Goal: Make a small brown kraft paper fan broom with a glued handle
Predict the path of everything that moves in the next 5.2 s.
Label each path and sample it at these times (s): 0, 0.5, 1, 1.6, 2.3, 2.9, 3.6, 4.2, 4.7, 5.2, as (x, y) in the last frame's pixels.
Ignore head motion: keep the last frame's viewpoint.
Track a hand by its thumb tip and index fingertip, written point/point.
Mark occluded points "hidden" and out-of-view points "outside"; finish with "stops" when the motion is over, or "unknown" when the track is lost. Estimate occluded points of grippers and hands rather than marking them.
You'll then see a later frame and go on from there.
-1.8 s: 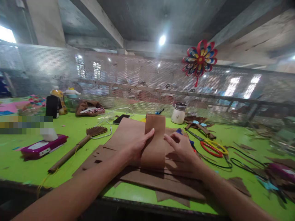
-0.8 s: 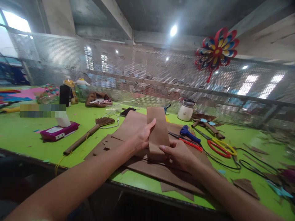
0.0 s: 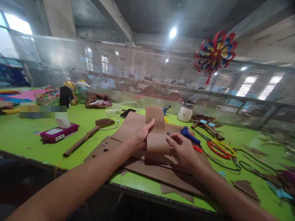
brown kraft paper strip: (156, 134) (160, 136) (163, 137) (179, 131) (164, 142) (165, 131) (163, 125) (166, 137) (170, 134) (171, 132)
left hand: (155, 120)/(165, 126) (162, 126)/(168, 133) (162, 124)/(170, 133) (163, 126)/(170, 154) (154, 115)/(166, 117) (159, 120)/(166, 119) (158, 119)/(163, 117) (167, 131)/(170, 131) (171, 138)/(172, 143) (173, 140)/(172, 140)
right hand: (167, 139)/(168, 141) (170, 136)/(168, 142) (171, 135)/(169, 140) (183, 128)/(182, 127) (173, 162)/(169, 149) (166, 146)/(161, 145) (165, 140)/(169, 137) (166, 142)/(163, 144) (168, 138)/(167, 143) (175, 133)/(169, 132)

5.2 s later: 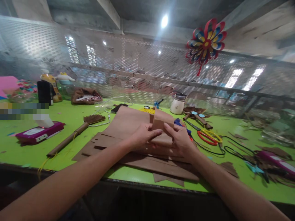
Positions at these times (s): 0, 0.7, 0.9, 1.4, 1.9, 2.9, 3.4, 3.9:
left hand: (163, 133)/(164, 133) (165, 133)/(165, 137) (165, 134)/(164, 139) (160, 128)/(161, 132) (160, 126)/(161, 130) (161, 136)/(159, 138) (162, 135)/(159, 140) (162, 134)/(161, 138)
right hand: (166, 125)/(160, 125) (167, 125)/(163, 123) (167, 125)/(163, 124) (162, 132)/(160, 131) (160, 133)/(161, 134) (161, 132)/(164, 137) (162, 132)/(164, 136) (161, 134)/(162, 135)

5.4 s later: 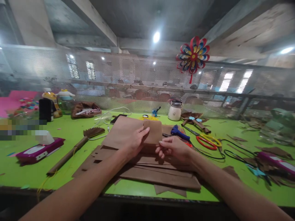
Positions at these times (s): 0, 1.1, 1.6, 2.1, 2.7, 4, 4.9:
brown kraft paper strip: (153, 133) (162, 128) (154, 127) (152, 125) (153, 125) (150, 121) (152, 120)
large red and yellow scissors: (204, 139) (204, 139) (204, 139) (204, 139) (204, 139) (207, 129) (172, 145)
left hand: (151, 129)/(155, 129) (156, 131)/(158, 127) (146, 130)/(148, 126) (145, 128)/(146, 125) (147, 132)/(148, 128) (142, 126)/(143, 122) (144, 123)/(145, 119)
right hand: (161, 143)/(159, 149) (167, 128)/(166, 127) (180, 126)/(182, 132) unknown

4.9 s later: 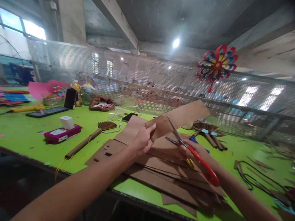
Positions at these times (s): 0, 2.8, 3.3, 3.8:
brown kraft paper strip: (167, 123) (165, 129) (165, 132) (162, 135)
large red and yellow scissors: (190, 153) hidden hidden (184, 156)
left hand: (158, 125)/(160, 121) (160, 129)/(162, 126) (160, 131)/(163, 128) (160, 134)/(161, 132)

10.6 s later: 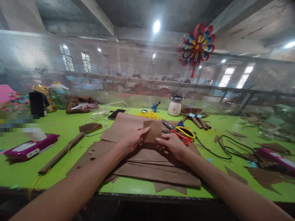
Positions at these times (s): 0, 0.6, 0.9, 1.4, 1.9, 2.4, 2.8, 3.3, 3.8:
brown kraft paper strip: (153, 131) (152, 130) (151, 129) (142, 123) (134, 121) (141, 121) (141, 120) (142, 121) (145, 123)
large red and yellow scissors: (180, 132) (177, 133) (176, 132) (184, 126) (171, 149) (170, 144) (168, 145) stops
left hand: (150, 129)/(154, 130) (148, 130)/(147, 129) (147, 130)/(145, 125) (138, 124)/(140, 120) (130, 124)/(135, 121) (137, 122)/(138, 118) (136, 121)/(138, 117) (137, 122)/(139, 118) (141, 123)/(142, 120)
right hand: (156, 140)/(159, 146) (176, 125)/(176, 129) (183, 139)/(176, 129) (180, 130)/(175, 120) (169, 133)/(164, 147) (170, 126)/(165, 143) (167, 128)/(165, 147) (166, 129)/(162, 148) (165, 131)/(164, 147)

